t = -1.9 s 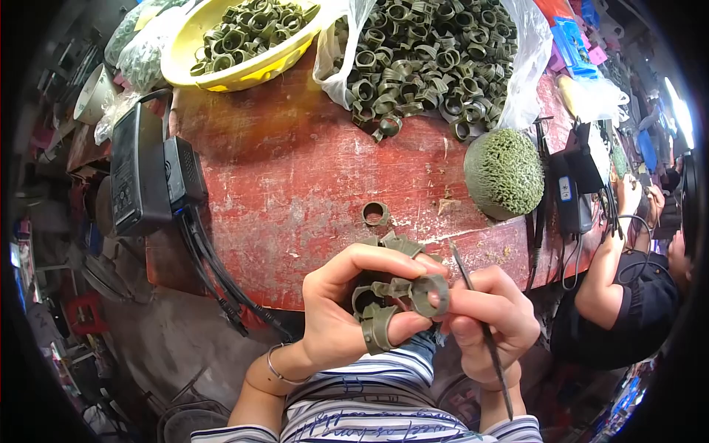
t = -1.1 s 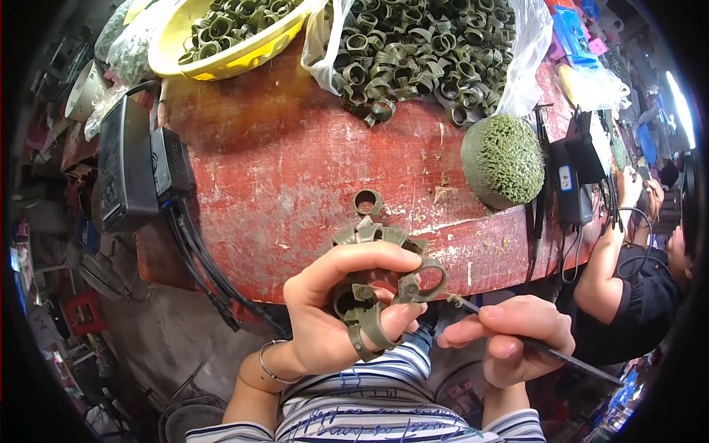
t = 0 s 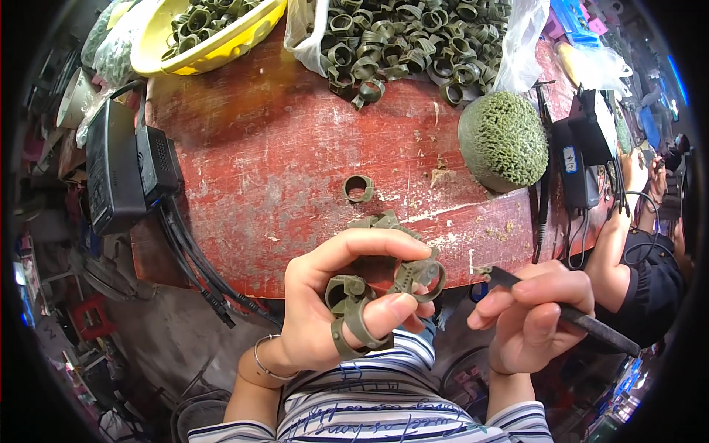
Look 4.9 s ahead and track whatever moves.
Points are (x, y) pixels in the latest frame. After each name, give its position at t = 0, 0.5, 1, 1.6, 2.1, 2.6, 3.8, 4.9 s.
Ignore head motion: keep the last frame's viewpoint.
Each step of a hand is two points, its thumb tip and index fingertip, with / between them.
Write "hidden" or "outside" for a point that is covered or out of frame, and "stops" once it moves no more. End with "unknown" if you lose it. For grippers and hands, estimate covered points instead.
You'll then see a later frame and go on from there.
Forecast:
thin dark metal scraping blade: (559, 310) (530, 331) (540, 335) (493, 298) (501, 272) (461, 129) (462, 182) (481, 199)
bunch of olive green wax rings: (354, 301) (359, 313) (355, 315) (377, 296) (376, 264) (336, 242) (326, 248) (336, 253)
olive green wax ring: (421, 279) (433, 290) (429, 293) (436, 285) (433, 259) hidden hidden hidden
olive green wax ring: hidden hidden hidden hidden hidden (454, 95) (442, 143) (453, 176)
left hand: (408, 306)/(418, 246) (400, 310)/(432, 257) (403, 304)/(424, 274) (435, 317)/(424, 252) (431, 290)/(426, 256) (322, 259)/(369, 186) (350, 253)/(357, 236) (375, 261)/(372, 243)
right hand: (557, 313)/(525, 285) (462, 351)/(460, 304) (474, 341)/(505, 314) (432, 292)/(454, 265) (443, 274)/(454, 244) (470, 97)/(464, 85) (446, 143)/(451, 115) (469, 158)/(472, 131)

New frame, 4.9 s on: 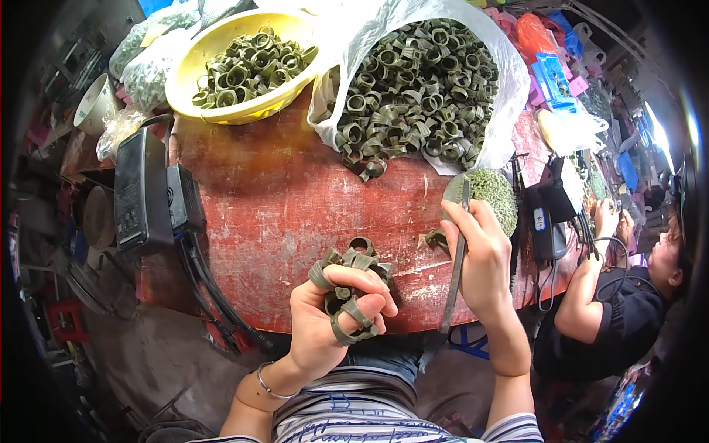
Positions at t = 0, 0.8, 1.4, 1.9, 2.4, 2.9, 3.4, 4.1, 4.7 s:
thin dark metal scraping blade: (459, 257) (462, 308) (498, 332) (498, 343) (487, 361) (462, 358) (502, 349) (507, 328) (465, 333)
bunch of olive green wax rings: (349, 293) (355, 296) (365, 312) (374, 315) (368, 319) (367, 314) (374, 312) (376, 314) (369, 312)
olive green wax ring: (438, 239) (411, 294) (405, 314) (412, 320) (407, 326) (404, 316) (410, 317) (415, 323) (415, 324)
left hand: (378, 300)/(376, 288) (414, 321)/(399, 271) (402, 337)/(405, 284) (402, 340)/(414, 295) (401, 336)/(413, 307) (397, 324)/(408, 300) (401, 320)/(420, 304) (413, 334)/(423, 307) (413, 344)/(412, 297)
right hand: (451, 225)/(454, 204) (416, 300)/(415, 259) (487, 337)/(462, 307) (485, 356)/(464, 332) (438, 375)/(436, 345) (431, 381)/(441, 355) (470, 378)/(458, 334) (486, 353)/(489, 318) (420, 336)/(431, 316)

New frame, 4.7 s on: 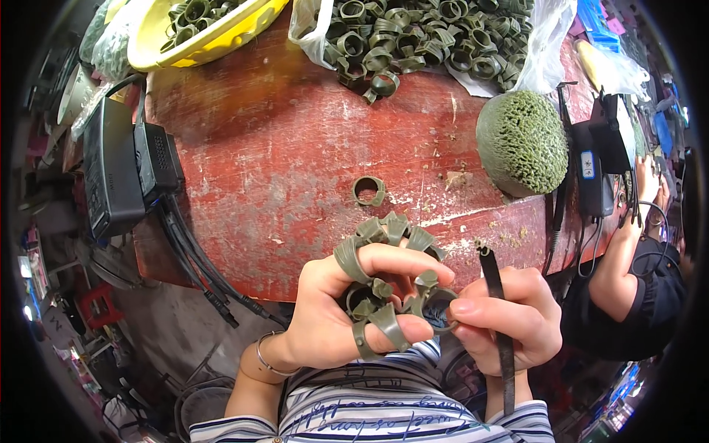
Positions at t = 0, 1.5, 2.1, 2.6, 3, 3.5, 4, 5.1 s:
thin dark metal scraping blade: (502, 327) (431, 149) (492, 306) (546, 351) (547, 354) (552, 339) (542, 337) (534, 366)
bunch of olive green wax rings: (374, 288) (296, 239) (339, 256) (357, 279) (367, 282) (371, 279) (372, 282) (380, 286)
olive green wax ring: (382, 85) (375, 84) (403, 260) (415, 285) (430, 294) (427, 287) (426, 284) (449, 290)
left hand: (431, 334)/(435, 268) (274, 251)/(315, 198) (421, 290)/(404, 228) (406, 330)/(421, 237) (424, 328)/(432, 254) (431, 324)/(436, 254) (431, 315)/(445, 259) (447, 320)/(446, 267)
right hand: (442, 320)/(459, 304) (398, 96)/(408, 75) (399, 284)/(426, 268) (509, 363)/(489, 305) (480, 353)/(476, 318) (513, 345)/(503, 305) (504, 349)/(489, 312) (468, 354)/(493, 326)

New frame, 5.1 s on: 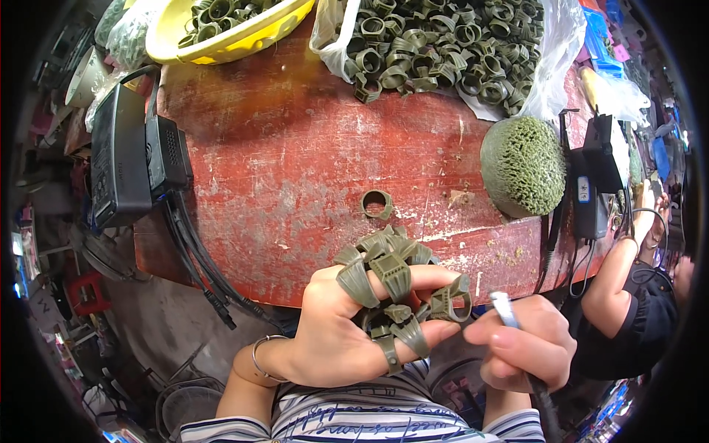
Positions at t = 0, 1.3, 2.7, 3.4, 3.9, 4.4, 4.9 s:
thin dark metal scraping blade: (530, 371) (523, 376) (520, 358) (523, 292) (497, 150) (482, 307) (553, 359)
bunch of olive green wax rings: (385, 293) (365, 294) (363, 289) (354, 256) (315, 231) (373, 264) (370, 261)
olive green wax ring: hidden hidden hidden hidden (492, 103) (430, 282) (442, 291)
left hand: (447, 329)/(449, 278) (427, 313)/(440, 265) (429, 305)/(446, 256) (396, 285)/(386, 216) (314, 250)/(323, 173) (417, 319)/(438, 240) (441, 316)/(447, 256)
right hand: (466, 360)/(492, 333) (463, 370)/(489, 340) (491, 360)/(484, 326) (464, 240)/(465, 203) (500, 100)/(501, 93) (458, 283)/(444, 245) (519, 379)/(506, 312)

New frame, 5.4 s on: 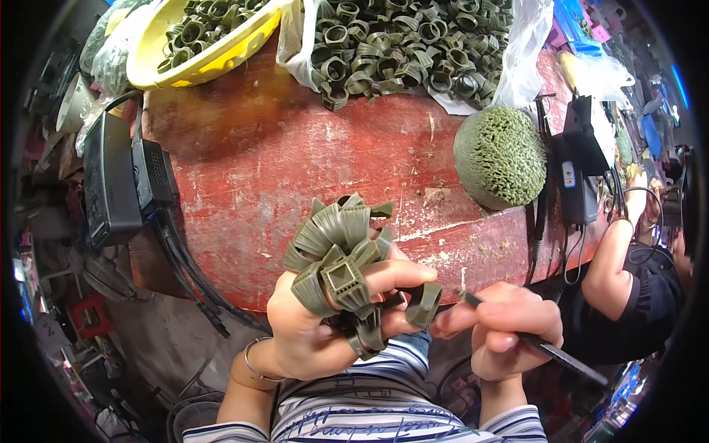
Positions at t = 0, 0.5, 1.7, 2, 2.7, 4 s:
thin dark metal scraping blade: (534, 340) (541, 339) (533, 369) (542, 349) (483, 341) (504, 367)
bunch of olive green wax rings: (341, 271) (360, 288) (370, 291) (373, 291) (337, 279) (355, 311)
olive green wax ring: (423, 305) (420, 313) (432, 319) (433, 318) (419, 304) (409, 324)
left hand: (422, 320)/(421, 270) (417, 343)/(425, 282) (422, 343)/(430, 297) (422, 343)/(432, 296) (381, 321)/(384, 262) (395, 346)/(405, 307)
right hand: (475, 345)/(481, 311) (529, 362)/(502, 319) (474, 390)/(473, 354) (488, 358)/(491, 328) (425, 329)/(436, 306) (458, 382)/(446, 337)

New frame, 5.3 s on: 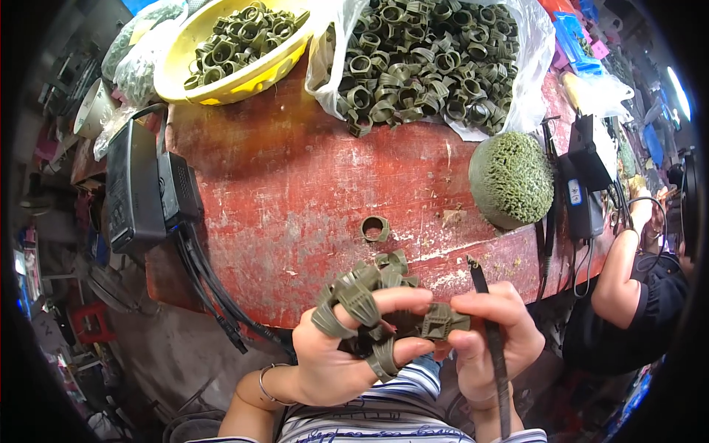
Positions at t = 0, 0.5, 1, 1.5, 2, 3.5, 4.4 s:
thin dark metal scraping blade: (495, 349) (487, 324) (470, 298) (455, 291) (464, 294) (542, 323) (509, 371)
bunch of olive green wax rings: (363, 316) (365, 290) (205, 50) hidden hidden hidden hidden
olive green wax ring: (442, 322) (436, 297) hidden hidden hidden (411, 293) (396, 327)
left hand: (426, 342)/(420, 296) (432, 326)/(424, 292) (244, 49)/(236, 44) outside outside (427, 328)/(407, 256) (404, 369)/(414, 291)
right hand: (436, 334)/(458, 296) (450, 310)/(459, 277) (438, 248)/(425, 245) (425, 251)/(413, 244) (425, 247)/(417, 231) (510, 310)/(497, 286) (445, 383)/(457, 352)

